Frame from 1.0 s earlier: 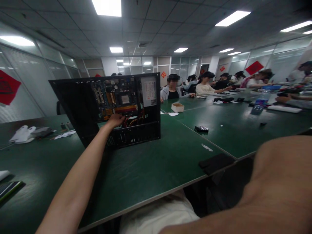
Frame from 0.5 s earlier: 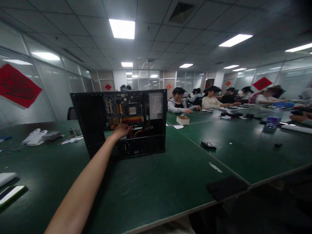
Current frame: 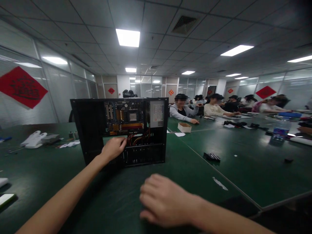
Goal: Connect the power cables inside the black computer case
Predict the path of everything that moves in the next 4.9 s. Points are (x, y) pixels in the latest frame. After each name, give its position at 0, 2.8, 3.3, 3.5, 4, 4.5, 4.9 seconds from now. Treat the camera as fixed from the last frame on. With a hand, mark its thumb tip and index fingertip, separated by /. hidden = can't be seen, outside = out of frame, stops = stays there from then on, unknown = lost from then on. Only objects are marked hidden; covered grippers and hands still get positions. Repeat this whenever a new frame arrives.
black computer case: (124, 133) (93, 147) (93, 146) (96, 145) (112, 144) (121, 137) (128, 129)
right hand: (143, 206)/(144, 196) (69, 198)/(70, 198) (65, 199)/(64, 194) (69, 188)/(73, 177) (100, 183)/(110, 170) (142, 155)/(145, 150) (153, 140)/(155, 139)

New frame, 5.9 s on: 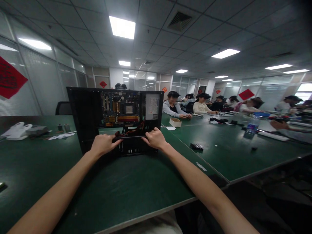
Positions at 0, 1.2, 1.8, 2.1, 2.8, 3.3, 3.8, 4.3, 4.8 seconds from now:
multicolored power cable bundle with black connector: (128, 131) (126, 132) (134, 106) (143, 112) (137, 122) (135, 121) (132, 123) (130, 122) (130, 123)
left hand: (122, 140)/(115, 140) (112, 143)/(112, 141) (127, 110)/(126, 99) (137, 122)/(139, 104) (137, 126)/(141, 108) (133, 126)/(138, 108) (132, 127)/(138, 110) (129, 126)/(135, 110) (130, 127)/(134, 110)
right hand: (143, 139)/(149, 138) (116, 138)/(120, 138) (127, 108)/(127, 108) (138, 112)/(141, 111) (139, 116)/(137, 121) (135, 123)/(127, 117) (136, 123)/(127, 120) (134, 124)/(122, 119) (134, 125)/(122, 119)

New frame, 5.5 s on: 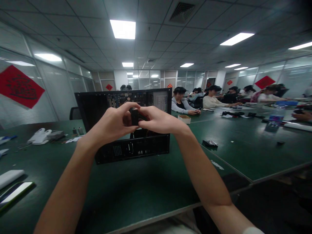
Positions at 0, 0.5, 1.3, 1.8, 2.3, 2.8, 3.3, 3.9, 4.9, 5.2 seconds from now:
multicolored power cable bundle with black connector: (139, 121) (139, 121) (139, 111) (136, 114) (136, 128) (138, 131) stops
left hand: (136, 127)/(140, 109) (135, 126)/(138, 107) (133, 113)/(136, 100) (130, 113)/(132, 110) (131, 122)/(133, 120) (133, 127)/(135, 126) stops

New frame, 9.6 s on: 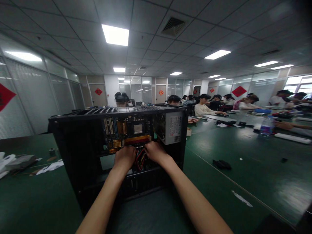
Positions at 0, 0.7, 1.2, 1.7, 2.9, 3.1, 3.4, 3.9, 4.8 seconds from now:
left hand: (136, 150)/(134, 153) (136, 150)/(133, 153) (136, 150)/(133, 153) (136, 149)/(133, 153) (134, 154)/(131, 159) (135, 162)/(131, 170) (135, 168)/(131, 175) stops
right hand: (146, 149)/(146, 151) (147, 150)/(146, 150) (146, 149)/(146, 150) (146, 149)/(146, 150) (144, 152)/(145, 156) (147, 157)/(150, 159) (151, 170)/(160, 165) (156, 170)/(164, 166) (166, 167)/(172, 165)

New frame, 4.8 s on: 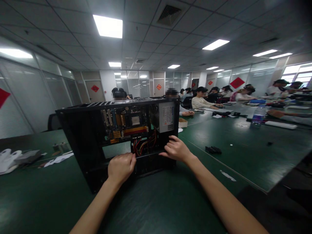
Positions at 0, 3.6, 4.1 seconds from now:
black computer case: (124, 142) (101, 146) (101, 146)
right hand: (162, 153)/(167, 151) (98, 195)/(103, 185) (97, 196)/(101, 185)

